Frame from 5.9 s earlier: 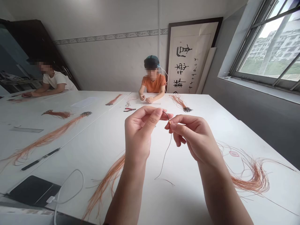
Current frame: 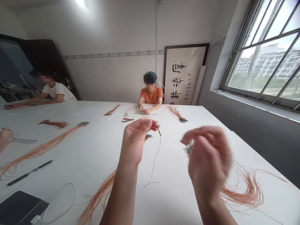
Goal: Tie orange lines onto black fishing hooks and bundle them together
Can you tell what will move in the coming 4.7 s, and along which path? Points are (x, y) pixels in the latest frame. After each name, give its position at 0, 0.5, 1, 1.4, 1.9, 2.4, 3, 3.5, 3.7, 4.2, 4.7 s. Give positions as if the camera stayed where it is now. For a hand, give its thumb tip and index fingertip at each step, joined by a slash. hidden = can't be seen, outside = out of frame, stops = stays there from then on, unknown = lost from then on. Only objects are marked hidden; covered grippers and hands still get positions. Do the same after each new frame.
black fishing hook with orange line: (159, 133) (164, 133) (165, 134) (166, 134) (167, 135) stops
left hand: (151, 120)/(155, 125) (157, 120)/(159, 130) (159, 120)/(164, 127) (160, 121)/(163, 128) (161, 122)/(163, 131) (162, 122)/(164, 130) stops

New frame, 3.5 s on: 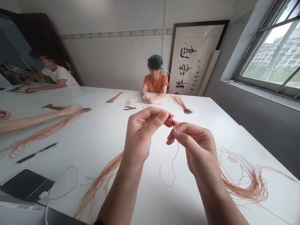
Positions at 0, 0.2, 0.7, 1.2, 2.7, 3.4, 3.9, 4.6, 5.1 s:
right hand: (171, 133)/(172, 145) (171, 132)/(172, 146) (171, 132)/(172, 146) (172, 132)/(173, 145) (173, 132)/(173, 146) (172, 131)/(173, 145) (173, 131)/(173, 145) (172, 129)/(172, 145) (179, 121)/(179, 125)

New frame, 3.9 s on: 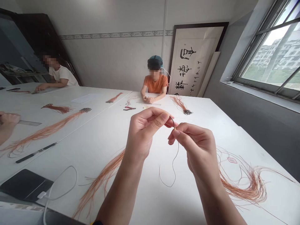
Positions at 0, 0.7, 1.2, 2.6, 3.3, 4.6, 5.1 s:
black fishing hook with orange line: (175, 128) (173, 127) (169, 129) (149, 128) hidden hidden hidden
left hand: (170, 112)/(173, 122) (170, 112)/(173, 122) (168, 116)/(169, 119) (129, 155)/(125, 149) (106, 174)/(103, 173) (159, 137)/(153, 144) (156, 117)/(148, 126)
right hand: (172, 131)/(172, 145) (171, 129)/(171, 144) (178, 121)/(178, 125) (152, 124)/(152, 126) (148, 124)/(150, 125) (189, 140)/(190, 139) (188, 140)/(189, 140)

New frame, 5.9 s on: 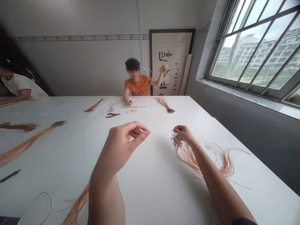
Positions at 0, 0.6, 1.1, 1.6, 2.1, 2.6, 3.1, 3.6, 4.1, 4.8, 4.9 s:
black fishing hook with orange line: (173, 133) (162, 125) (161, 126) (164, 128) (162, 130) (161, 131) (156, 128) (154, 129) (154, 129) (151, 130) (151, 129)
left hand: (150, 131)/(147, 134) (158, 126)/(161, 127) (164, 132)/(165, 130) (164, 126)/(167, 131) (164, 130)/(170, 131) (166, 133)/(164, 137) (158, 127)/(157, 133) (156, 127)/(158, 134) (155, 127)/(156, 126) (153, 126)/(151, 131) (154, 126)/(151, 130)
right hand: (171, 129)/(174, 132) (161, 115)/(163, 120) (161, 117)/(162, 123) (162, 115)/(163, 121) (160, 118)/(162, 123) (157, 121)/(159, 126) (159, 123)/(162, 141) (156, 134)/(157, 152) (154, 134)/(153, 148) (153, 133)/(149, 146) (152, 134)/(147, 145)

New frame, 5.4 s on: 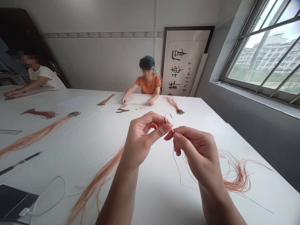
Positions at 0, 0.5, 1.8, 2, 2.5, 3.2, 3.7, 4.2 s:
left hand: (174, 127)/(171, 129) (174, 130)/(172, 128) (178, 128)/(175, 130) (177, 127)/(174, 130) (181, 130)/(177, 131) (178, 126)/(178, 128) (177, 126)/(177, 128) (175, 128)/(178, 129)
right hand: (172, 133)/(166, 144) (173, 135)/(168, 148) stops

